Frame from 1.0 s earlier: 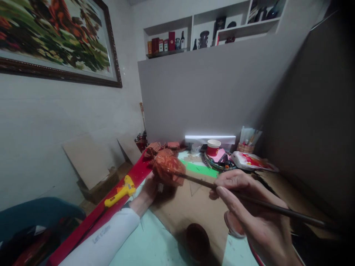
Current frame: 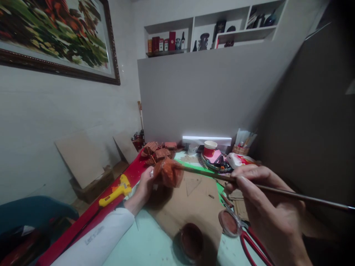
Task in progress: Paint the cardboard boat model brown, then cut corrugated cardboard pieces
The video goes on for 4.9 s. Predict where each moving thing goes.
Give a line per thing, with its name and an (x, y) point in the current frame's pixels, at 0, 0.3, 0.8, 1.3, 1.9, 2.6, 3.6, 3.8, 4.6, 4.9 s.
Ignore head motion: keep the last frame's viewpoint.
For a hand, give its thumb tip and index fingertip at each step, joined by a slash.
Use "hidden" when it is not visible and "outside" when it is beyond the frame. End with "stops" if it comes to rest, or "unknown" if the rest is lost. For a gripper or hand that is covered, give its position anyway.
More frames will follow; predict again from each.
brown cardboard boat model: (169, 174) (170, 177) (172, 176) (171, 174) (171, 176) (170, 175) (169, 166) stops
long wooden paintbrush: (244, 183) (245, 188) (251, 181) (256, 189) (266, 191) (274, 174) (253, 178) (248, 181) (247, 183) (238, 193)
left hand: (159, 167)/(160, 169) (162, 171)/(160, 170) (160, 169)/(158, 174) (157, 167)/(155, 171) (157, 167)/(154, 171) (153, 168)/(150, 168) (155, 171)/(150, 171) (156, 172)/(151, 172) stops
right hand: (239, 177)/(241, 184) (235, 181)/(239, 187) (244, 175)/(245, 180) (250, 181)/(256, 189) (259, 182)/(266, 192) (256, 163)/(255, 169) (240, 171)/(246, 175) (236, 177)/(243, 180) (234, 178)/(238, 181) (228, 185)/(224, 184)

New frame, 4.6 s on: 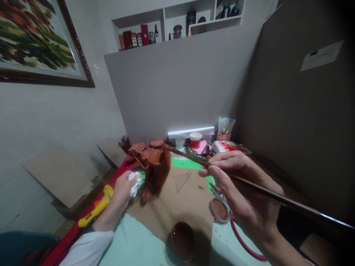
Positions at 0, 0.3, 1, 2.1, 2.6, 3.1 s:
brown cardboard boat model: (158, 167) (156, 166) (154, 165) (155, 166) (153, 163) (149, 169)
long wooden paintbrush: (223, 172) (215, 186) (195, 194) (194, 200) (184, 203) hidden
crumpled white tissue: (135, 183) (135, 183) (134, 182) (135, 182) (134, 181) (124, 174)
left hand: (142, 176)/(136, 178) (143, 176)/(138, 178) (138, 180)/(137, 177) (142, 177)/(137, 177) (139, 171)/(136, 175) (129, 167)/(125, 169)
right hand: (211, 169)/(214, 173) (206, 178)/(200, 179) (199, 202)/(188, 207) (199, 209)/(186, 205) (189, 217)/(185, 226) unknown

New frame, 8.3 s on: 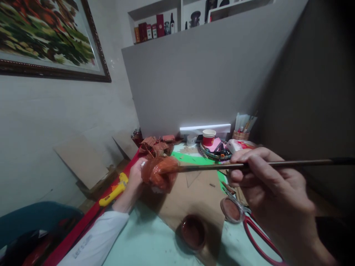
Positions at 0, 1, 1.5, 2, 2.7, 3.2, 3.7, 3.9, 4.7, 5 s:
brown cardboard boat model: hidden (164, 162) (165, 157) (171, 158) (171, 158) (169, 161) (166, 159) (167, 157) (179, 151) (182, 155)
long wooden paintbrush: (247, 166) (260, 159) (256, 161) (256, 160) (251, 163) (240, 172) (254, 180) (263, 189) (278, 194) (275, 195)
crumpled white tissue: hidden (145, 169) (145, 172) (147, 173) (147, 173) (147, 173) (146, 170) (150, 167) (169, 146) (170, 152)
right hand: (248, 156)/(244, 164) (266, 149)/(261, 155) (259, 150)/(252, 156) (250, 155)/(244, 155) (238, 157)/(230, 160) (218, 163)/(216, 173) (237, 170)/(232, 175) (247, 179)/(240, 182) (256, 183)/(250, 189) (252, 183)/(246, 189)

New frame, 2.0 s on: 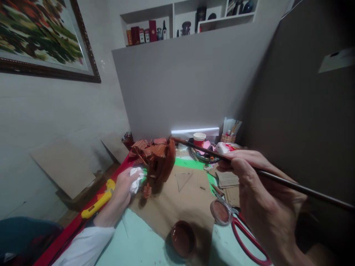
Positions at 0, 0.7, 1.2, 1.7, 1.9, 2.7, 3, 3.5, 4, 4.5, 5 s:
brown cardboard boat model: (161, 163) (162, 162) (160, 165) (157, 163) (158, 161) (170, 154) (173, 158) stops
long wooden paintbrush: (240, 164) (236, 166) (227, 175) (239, 182) (248, 191) (260, 195) (258, 196) (258, 193) (260, 199) (245, 205) (226, 208)
crumpled white tissue: (136, 179) (137, 179) (136, 179) (136, 176) (140, 172) (160, 150) (161, 156) (149, 148) (140, 174) (140, 200) (141, 203)
left hand: (145, 172)/(142, 171) (145, 172)/(142, 172) (143, 172)/(141, 171) (141, 169)/(138, 171) (143, 166)/(140, 168) (161, 149)/(159, 148) (164, 155)/(162, 156) (154, 145)/(153, 148) (144, 168)/(143, 175) (146, 189)/(141, 204) (145, 192)/(141, 207)
right hand: (234, 160)/(229, 160) (224, 161)/(217, 164) (206, 167)/(205, 177) (224, 174)/(220, 178) (233, 182)/(227, 185) (241, 185)/(236, 192) (238, 185)/(233, 191) (242, 184)/(237, 188) (257, 188)/(258, 198) (233, 203)/(236, 209) (210, 208)/(218, 218)

